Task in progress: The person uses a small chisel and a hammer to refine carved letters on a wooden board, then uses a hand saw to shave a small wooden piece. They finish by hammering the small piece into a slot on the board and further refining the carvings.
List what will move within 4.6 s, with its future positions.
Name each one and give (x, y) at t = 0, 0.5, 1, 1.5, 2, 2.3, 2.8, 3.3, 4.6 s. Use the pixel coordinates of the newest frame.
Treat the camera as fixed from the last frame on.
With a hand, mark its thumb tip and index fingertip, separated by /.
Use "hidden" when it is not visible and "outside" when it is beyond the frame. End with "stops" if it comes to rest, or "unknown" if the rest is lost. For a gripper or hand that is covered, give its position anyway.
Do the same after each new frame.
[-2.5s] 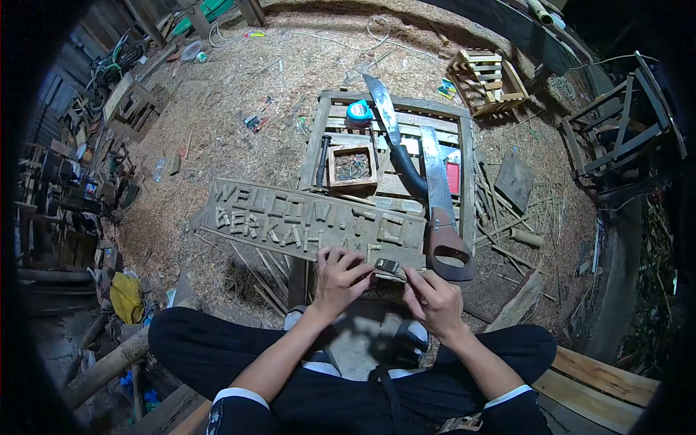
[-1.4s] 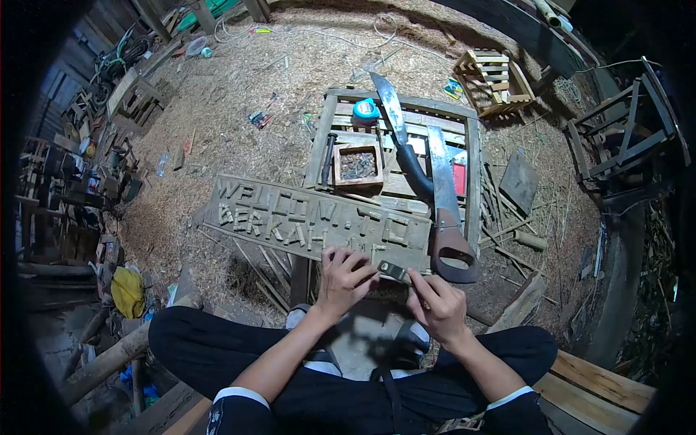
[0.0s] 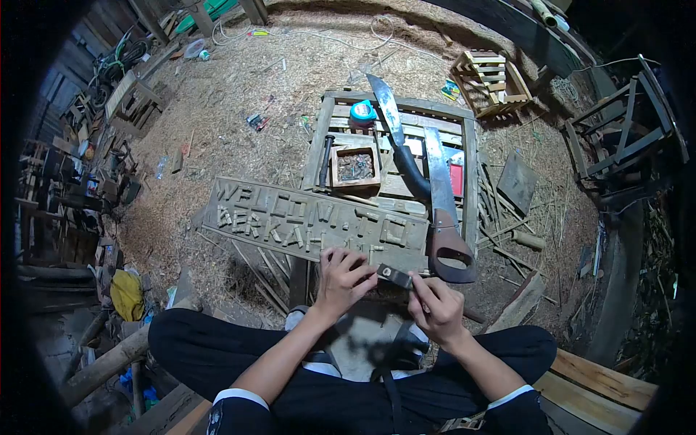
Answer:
small hammer with wooden handle: (403, 279) (402, 279) (401, 275) (398, 276) (397, 277) (396, 277) (397, 276) (398, 276) (413, 265)

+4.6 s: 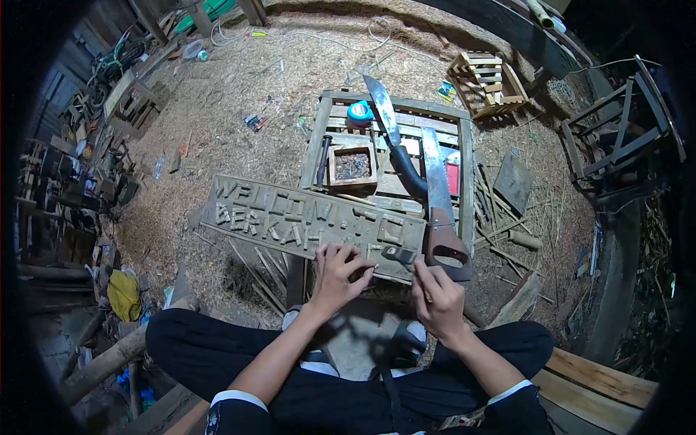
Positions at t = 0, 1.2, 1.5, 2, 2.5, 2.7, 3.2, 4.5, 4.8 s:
small hammer with wooden handle: (410, 261) (399, 271) (391, 277) (406, 258) (404, 257) (402, 257) (389, 265) (392, 276) (389, 280)
left hand: (369, 271)/(369, 263) (369, 270)/(368, 260) (368, 270)/(368, 260) (369, 270)/(368, 260) (368, 272)/(368, 262) (368, 271)/(368, 262) (366, 272)/(362, 247) (369, 270)/(373, 255) (366, 271)/(369, 255)
right hand: (414, 278)/(414, 257) (407, 289)/(403, 267) (405, 292)/(399, 269) (414, 277)/(410, 254) (408, 279)/(405, 255) (409, 274)/(408, 252) (403, 281)/(395, 256) (405, 292)/(398, 268) (402, 295)/(394, 274)

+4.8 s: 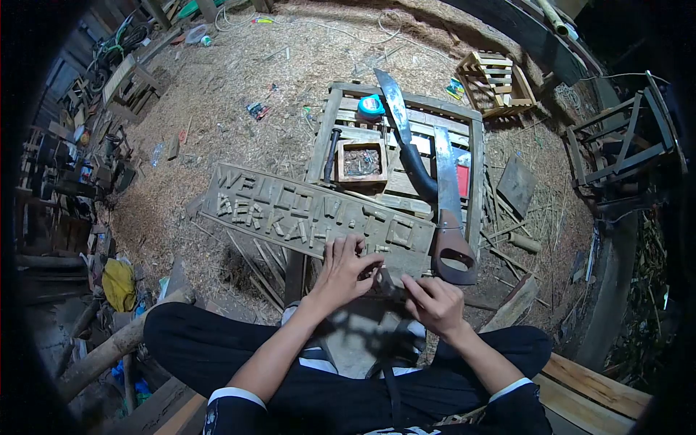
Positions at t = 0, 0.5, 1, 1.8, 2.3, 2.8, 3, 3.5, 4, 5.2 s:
small hammer with wooden handle: (397, 282) (397, 279) (401, 280) (403, 276) (403, 275) (400, 273) (397, 273) (401, 268) (400, 270) (397, 257)
right hand: (409, 297)/(403, 277) (409, 295)/(403, 273) (412, 291)/(407, 270) (413, 285)/(410, 263) (411, 286)/(409, 266) (409, 285)/(407, 263) (408, 286)/(403, 264) (411, 280)/(410, 260) (411, 282)/(407, 263) (410, 277)/(402, 252)

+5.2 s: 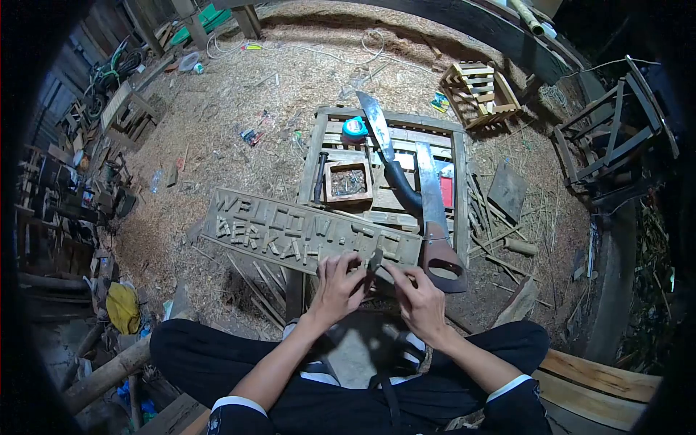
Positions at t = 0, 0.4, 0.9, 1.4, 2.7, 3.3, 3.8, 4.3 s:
small hammer with wooden handle: (385, 269) (389, 253) (383, 256) (383, 260) (389, 277) (385, 282) stops
left hand: (365, 284)/(364, 271) (366, 285)/(367, 269) (363, 285)/(361, 267) (365, 287)/(364, 272) (356, 295)/(364, 281) stops
right hand: (400, 286)/(389, 263) (388, 280)/(382, 267) (380, 283)/(378, 272) (381, 284)/(381, 271) (402, 295)/(393, 268) stops

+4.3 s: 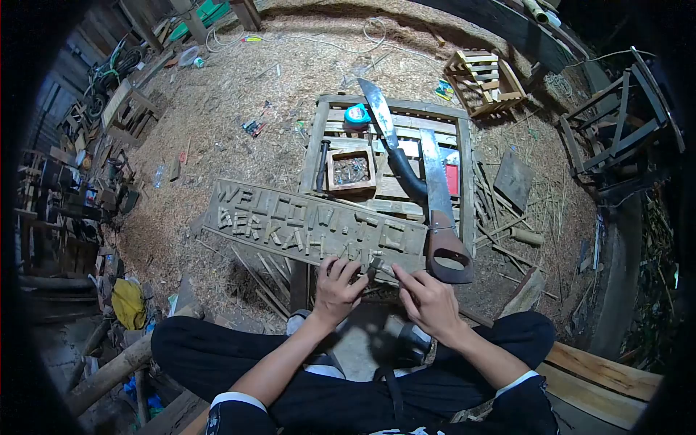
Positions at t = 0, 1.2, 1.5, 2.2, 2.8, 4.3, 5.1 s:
small hammer with wooden handle: (387, 270) (391, 263) (386, 268) (383, 266) (388, 251) (410, 279) (391, 275)
left hand: (359, 285)/(366, 272) (361, 284)/(365, 271) (372, 281)/(364, 255) (372, 280)/(363, 246) (372, 280)/(363, 243) (364, 277)/(364, 268) (364, 276)/(363, 268)
right hand: (403, 288)/(394, 262) (401, 285)/(394, 260) (401, 285)/(393, 263) (392, 284)/(389, 265) (397, 272)/(397, 247) (401, 293)/(408, 272) (398, 290)/(400, 264)

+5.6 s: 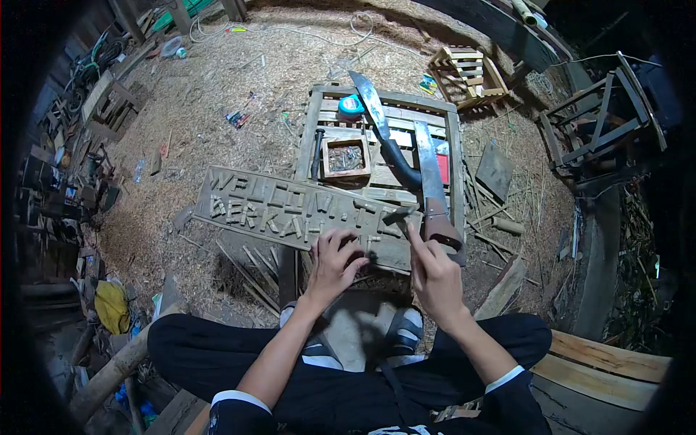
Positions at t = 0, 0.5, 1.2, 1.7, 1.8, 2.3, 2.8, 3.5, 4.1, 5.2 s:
small hammer with wooden handle: (406, 227) (387, 262) (399, 246) (394, 253) (398, 238) (389, 250) (414, 228) (404, 226) (399, 226) (407, 224)
left hand: (363, 259)/(359, 249) (363, 259)/(360, 249) (363, 267)/(359, 250) (363, 266)/(358, 240) (364, 266)/(356, 239) (365, 266)/(357, 234) (369, 266)/(368, 245) (376, 262)/(374, 251) (380, 260)/(376, 251) (374, 258)/(360, 226)
right hand: (404, 263)/(398, 230) (405, 279)/(391, 252) (406, 270)/(403, 238) (411, 270)/(399, 245) (408, 258)/(400, 232) (407, 263)/(397, 243) (418, 248)/(416, 227) (411, 244)/(411, 221) (407, 244)/(405, 221) (414, 244)/(415, 218)

